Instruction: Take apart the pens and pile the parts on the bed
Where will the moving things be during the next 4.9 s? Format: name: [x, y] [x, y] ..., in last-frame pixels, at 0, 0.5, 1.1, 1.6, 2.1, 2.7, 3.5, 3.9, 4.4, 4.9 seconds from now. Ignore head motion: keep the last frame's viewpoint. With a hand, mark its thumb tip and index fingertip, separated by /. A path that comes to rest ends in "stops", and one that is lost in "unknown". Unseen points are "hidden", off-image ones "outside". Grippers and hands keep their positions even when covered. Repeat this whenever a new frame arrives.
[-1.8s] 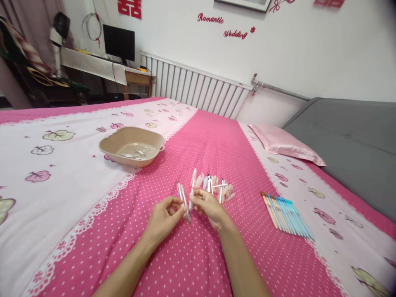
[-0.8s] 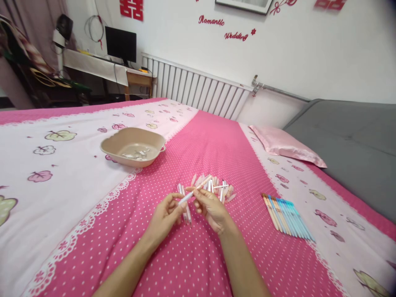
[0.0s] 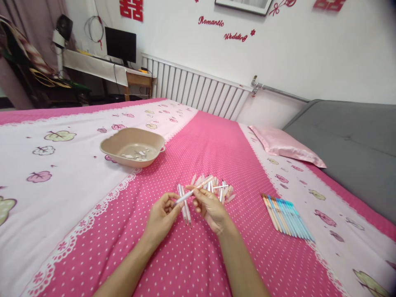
lilac and pink pen: [194, 191] [193, 190] [194, 190] [194, 189] [194, 190] [194, 190] [184, 197] [182, 196] [184, 193] [184, 189]
left hand: [185, 203]/[181, 200] [176, 197]/[180, 212] [181, 200]/[181, 208] [182, 201]/[180, 202] [178, 197]/[180, 209] [185, 203]/[180, 199] [175, 196]/[179, 210] [175, 196]/[179, 207] [179, 198]/[179, 203] [181, 204]/[187, 202]
right hand: [193, 190]/[187, 188] [192, 190]/[186, 188] [194, 189]/[188, 187] [195, 188]/[189, 186] [194, 189]/[189, 187] [194, 188]/[189, 186] [225, 177]/[220, 175] [223, 179]/[219, 180] [196, 194]/[197, 204] [181, 197]/[179, 207]

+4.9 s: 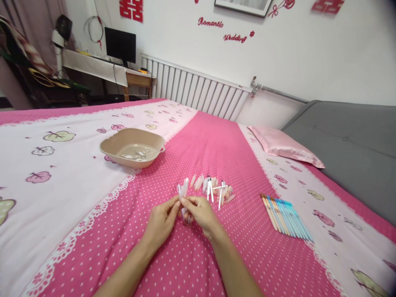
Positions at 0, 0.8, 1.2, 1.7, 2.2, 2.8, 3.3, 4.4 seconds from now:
pale pink pen: [186, 205] [186, 205] [184, 201] [189, 194] [191, 192] [191, 191] stops
left hand: [181, 204]/[186, 202] [182, 207]/[184, 205] [179, 206]/[181, 205] [187, 210]/[182, 211] [181, 203]/[188, 216] [182, 202]/[180, 205] [183, 204]/[179, 199] [178, 200]/[179, 212]
right hand: [181, 198]/[178, 208] [220, 189]/[221, 197] [181, 209]/[184, 205] [187, 195]/[187, 197] [190, 192]/[186, 193] [193, 190]/[189, 187] stops

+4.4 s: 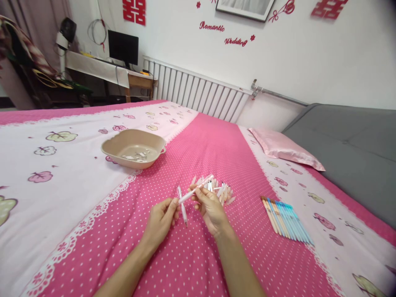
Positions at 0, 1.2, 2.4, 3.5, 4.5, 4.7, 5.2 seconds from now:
pale pink pen: [194, 191] [193, 190] [186, 200] [186, 200] hidden hidden hidden
left hand: [179, 201]/[180, 213] [185, 206]/[180, 201] [178, 200]/[181, 217] [179, 201]/[180, 217] [179, 202]/[181, 214] [176, 200]/[179, 213] [177, 201]/[177, 213]
right hand: [196, 189]/[192, 187] [196, 190]/[192, 187] [235, 179]/[232, 178] [219, 190]/[218, 200] [222, 190]/[221, 185] [212, 191]/[209, 193] [184, 207]/[186, 212]

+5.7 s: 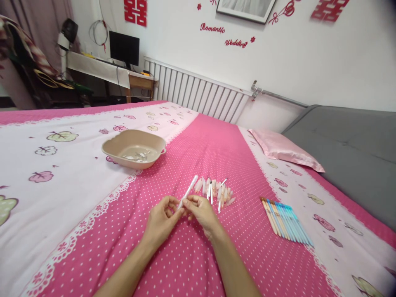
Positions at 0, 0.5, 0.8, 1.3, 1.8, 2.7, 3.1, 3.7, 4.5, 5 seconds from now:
pale pink pen: [187, 192] [190, 196] [190, 195] [191, 192] [191, 192] [192, 191] [191, 192] [191, 192] [190, 194] [182, 201]
white pen refill: hidden hidden hidden hidden hidden hidden hidden hidden [196, 190] [218, 182]
left hand: [185, 208]/[180, 205] [183, 207]/[182, 207] [181, 202]/[181, 213] [178, 202]/[177, 204] [181, 205]/[176, 200] [177, 201]/[178, 209] [181, 204]/[177, 200] [174, 199]/[178, 213] stops
right hand: [183, 199]/[183, 202] [190, 193]/[189, 199] [190, 193]/[188, 195] [193, 192]/[189, 189] [193, 191]/[190, 189] [193, 191]/[190, 189] [194, 190]/[190, 188] [194, 191]/[189, 188] [206, 185]/[202, 184] [233, 180]/[231, 182]

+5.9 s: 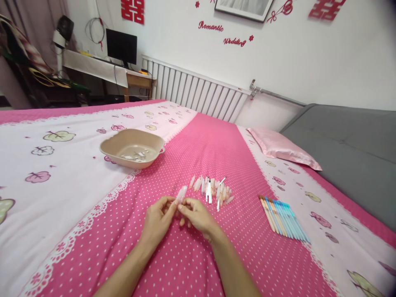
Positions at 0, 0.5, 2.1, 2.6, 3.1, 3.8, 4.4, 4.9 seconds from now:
bunch of peach and blue pens: [270, 214] [270, 214] [270, 214] [272, 209] [259, 197] [169, 210] [177, 232] [183, 234]
peach pen: hidden hidden hidden hidden hidden [178, 207] [184, 238] [187, 243]
blue pen cap: hidden hidden hidden hidden hidden [165, 183] [189, 197] [197, 206]
left hand: [178, 202]/[179, 200] [179, 209]/[179, 198] [185, 210]/[182, 210] [184, 212]/[182, 214] [184, 215]/[184, 217] [181, 207]/[182, 213] [190, 230]/[188, 230] [195, 234]/[192, 234]
right hand: [176, 205]/[176, 210] [205, 193]/[206, 199] [269, 213]/[278, 213] [268, 215]/[277, 213] [249, 196]/[250, 199] [160, 221]/[158, 219] [197, 193]/[192, 188] [195, 192]/[195, 204]

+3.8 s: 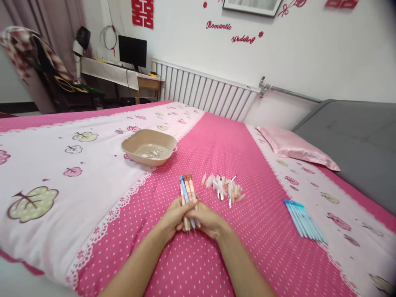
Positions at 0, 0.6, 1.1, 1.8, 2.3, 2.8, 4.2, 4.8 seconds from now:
bunch of peach and blue pens: [189, 200] [199, 218] [204, 221] [198, 213] [191, 209] [187, 204] stops
peach pen: [194, 200] [201, 227] [204, 232] [201, 217] [210, 196] stops
blue pen cap: [181, 178] [204, 191] [211, 200] [209, 205] stops
left hand: [197, 200]/[197, 206] [206, 221]/[204, 221] [211, 225]/[208, 225] [205, 210]/[204, 214] [204, 209]/[198, 204] [200, 203]/[196, 207] [197, 199]/[196, 206] [194, 198]/[195, 207]
right hand: [179, 211]/[176, 210] [212, 188]/[205, 183] [209, 187]/[209, 198] [211, 191]/[209, 205] [215, 185]/[214, 192] [213, 187]/[212, 191] [215, 187]/[215, 183] [222, 186]/[225, 179]

